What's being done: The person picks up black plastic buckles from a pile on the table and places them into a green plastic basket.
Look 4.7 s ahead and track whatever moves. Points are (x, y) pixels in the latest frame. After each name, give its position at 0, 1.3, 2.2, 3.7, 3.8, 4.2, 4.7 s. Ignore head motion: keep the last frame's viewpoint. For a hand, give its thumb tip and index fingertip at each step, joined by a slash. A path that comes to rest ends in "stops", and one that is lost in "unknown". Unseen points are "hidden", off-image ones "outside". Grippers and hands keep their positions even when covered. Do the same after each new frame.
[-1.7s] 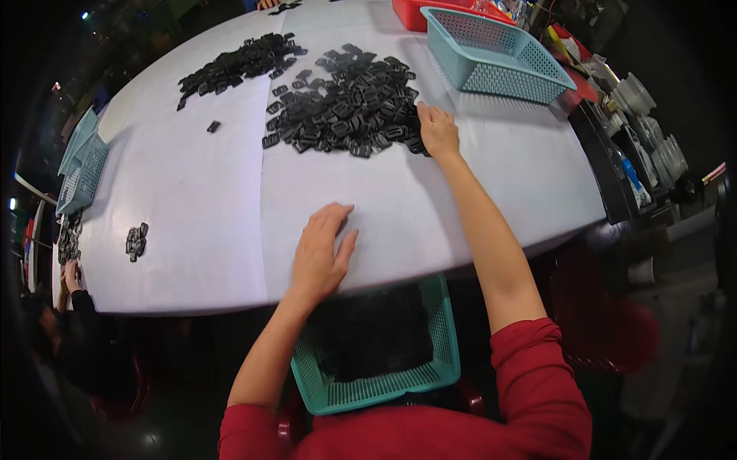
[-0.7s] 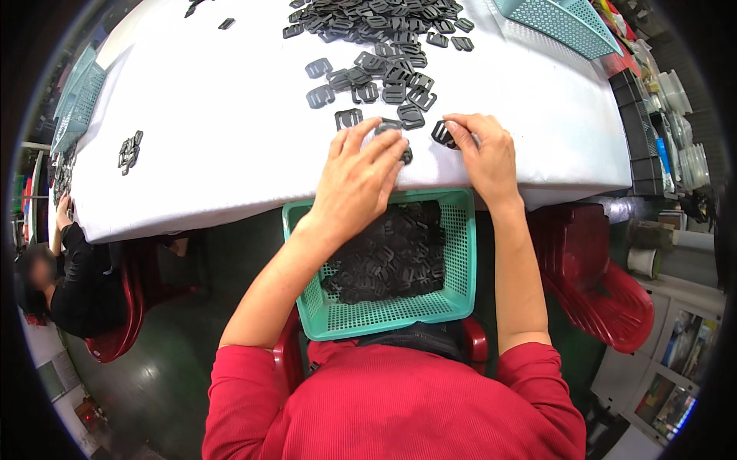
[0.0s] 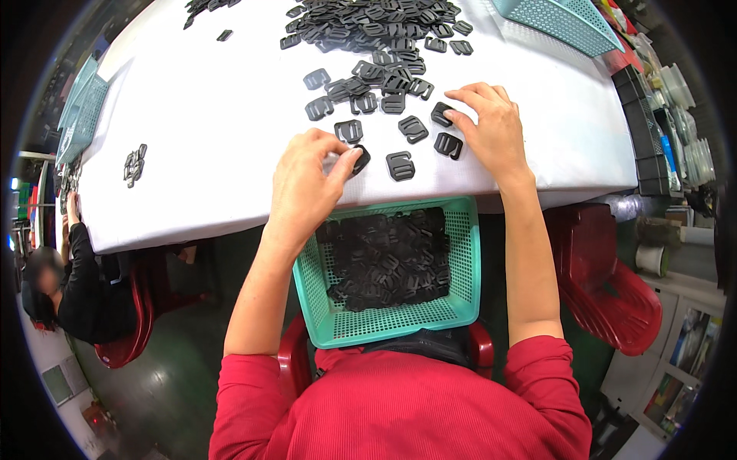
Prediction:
black plastic buckle: (442, 114) (414, 129) (414, 129) hidden hidden hidden hidden
black plastic buckle: hidden hidden hidden (394, 80) (399, 84) (412, 136) (412, 136)
left hand: (355, 155)/(347, 144) (330, 84)/(331, 74) (341, 92)/(342, 59) (332, 105)/(340, 85) (360, 88)/(361, 69) (359, 87)/(361, 79) (309, 109)/(312, 94)
right hand: (450, 114)/(452, 97) (357, 59)/(358, 52) (420, 132)/(439, 94) (391, 117)/(389, 99) (398, 94)/(398, 79) (407, 112)/(402, 105) (408, 66)/(403, 63)

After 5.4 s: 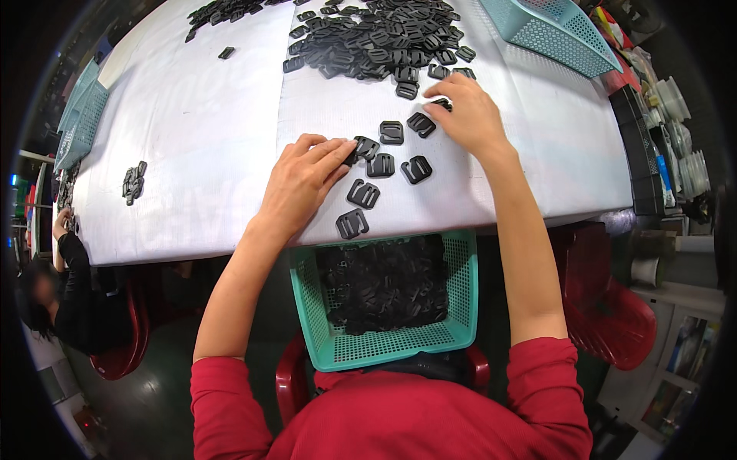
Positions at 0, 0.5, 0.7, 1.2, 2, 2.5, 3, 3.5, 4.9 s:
black plastic buckle: hidden hidden hidden hidden (369, 177) (369, 184) (357, 215) stops
left hand: (348, 169)/(354, 139) (336, 141)/(344, 117) (375, 163)/(384, 131) (336, 127)/(334, 98) (358, 158)/(363, 138) (367, 197)/(370, 169) (321, 158)/(324, 139) (343, 157)/(352, 132) (322, 135)/(349, 116)
right hand: (438, 107)/(432, 95) (423, 102)/(420, 95) (394, 139)/(391, 130) (465, 94)/(470, 76) (412, 151)/(419, 132) (388, 169)/(385, 151) (402, 142)/(389, 133) (427, 173)/(404, 151) (414, 126)/(398, 121)

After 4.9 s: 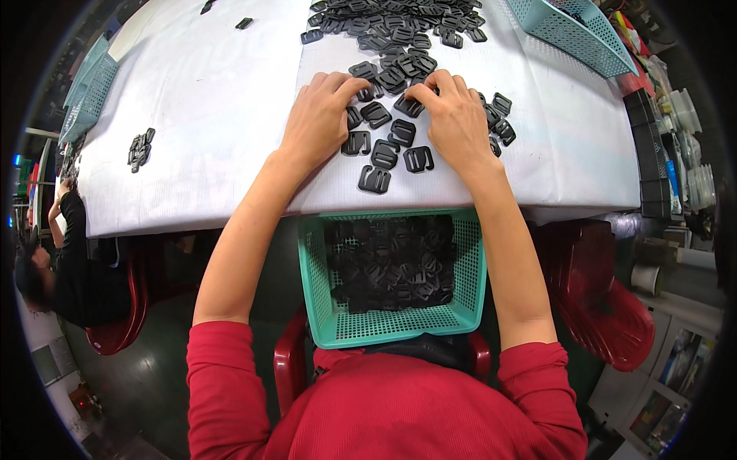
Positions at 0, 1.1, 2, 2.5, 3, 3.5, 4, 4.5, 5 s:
left hand: (337, 107)/(365, 90) (434, 139)/(445, 131) (479, 128)/(490, 112) (448, 126)/(454, 115) (415, 113)/(427, 97) (413, 116)/(435, 97) (375, 122)/(397, 110) (365, 65)/(367, 49) (378, 150)/(393, 112)
right hand: (430, 103)/(414, 98) (510, 174)/(498, 147) (506, 115)/(490, 99) (484, 130)/(486, 112) (493, 126)/(491, 108) (475, 117)/(472, 94) (422, 132)/(427, 104) (386, 246)/(382, 226) (428, 154)/(432, 124)

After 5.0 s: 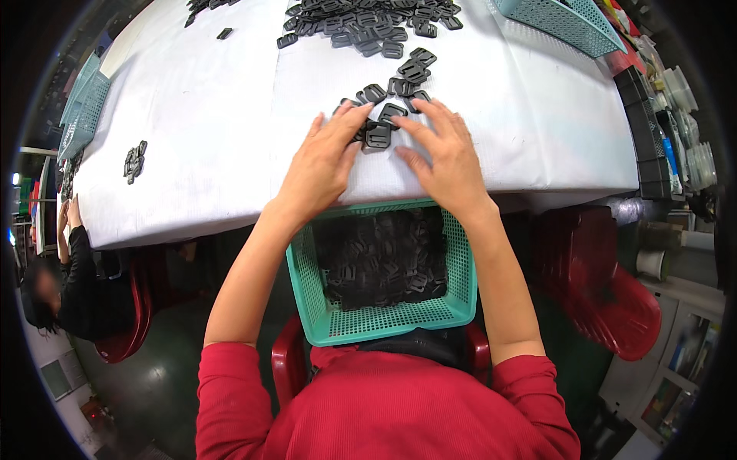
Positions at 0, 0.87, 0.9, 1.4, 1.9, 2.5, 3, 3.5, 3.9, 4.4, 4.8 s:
left hand: (356, 145)/(369, 106) (344, 137)/(348, 115) (349, 137)/(355, 115) (350, 92)/(348, 79) (409, 102)/(409, 83) (408, 87)/(406, 87) (420, 75)/(417, 63) (348, 52)/(355, 44) (348, 56)/(366, 50) (369, 82)/(371, 60) (374, 194)/(380, 159)
right hand: (408, 145)/(409, 115) (405, 93)/(398, 86) (408, 89)/(401, 82) (422, 101)/(422, 91) (435, 87)/(433, 76) (435, 87)/(434, 72) (452, 110)/(449, 93) (441, 69)/(439, 51) (424, 55)/(406, 50) (420, 81)/(425, 62) (399, 188)/(392, 157)

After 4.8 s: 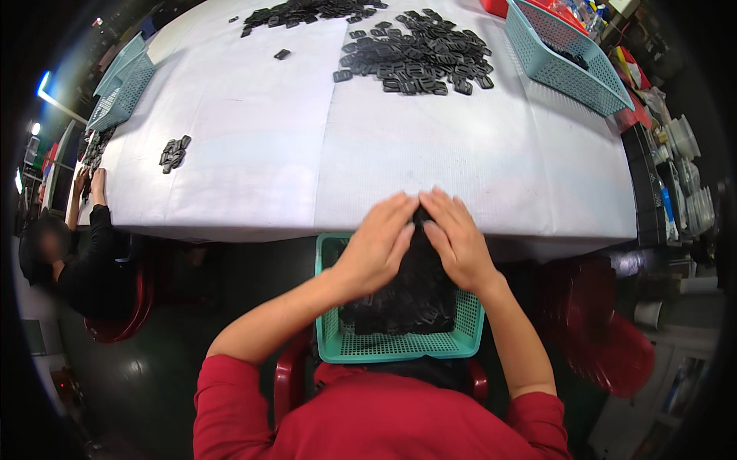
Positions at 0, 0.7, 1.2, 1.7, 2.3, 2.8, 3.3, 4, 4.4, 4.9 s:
black plastic buckle: hidden hidden hidden hidden (372, 169) (357, 167) (357, 167) (357, 167) (357, 167) hidden
left hand: (405, 228)/(414, 198) (372, 53)/(369, 47) (424, 125)/(426, 108) (391, 178)/(406, 156) (368, 180)/(373, 161) (362, 178)/(372, 159) (338, 161)/(341, 140) (428, 148)/(439, 133) (437, 158)/(444, 139) (388, 133)/(390, 111)
right hand: (427, 225)/(424, 198) (438, 143)/(451, 113) (414, 169)/(438, 114) (460, 163)/(464, 141) (431, 197)/(435, 183) (410, 161)/(409, 140) (444, 126)/(441, 117) (463, 138)/(452, 128) (474, 169)/(473, 152) (473, 152)/(472, 138)

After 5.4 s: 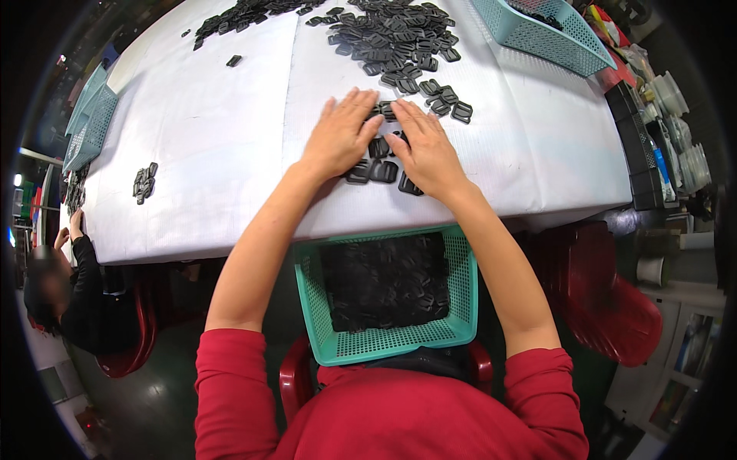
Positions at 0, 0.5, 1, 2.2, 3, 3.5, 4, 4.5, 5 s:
black plastic buckle: (410, 183) (410, 183) (419, 208) hidden hidden hidden hidden hidden hidden
left hand: (375, 123)/(371, 94) (307, 109)/(316, 96) (376, 172)/(383, 144) (381, 167)/(383, 143) (352, 201)/(353, 182) (364, 128)/(368, 115) (351, 135)/(354, 118) (388, 165)/(388, 151) (394, 132)/(394, 123)
right hand: (392, 137)/(396, 107) (393, 113)/(391, 103) (396, 155)/(396, 147) (413, 128)/(401, 116) (395, 189)/(392, 173) (394, 133)/(388, 125) (409, 149)/(401, 136) (399, 107)/(396, 99) (442, 122)/(436, 113)

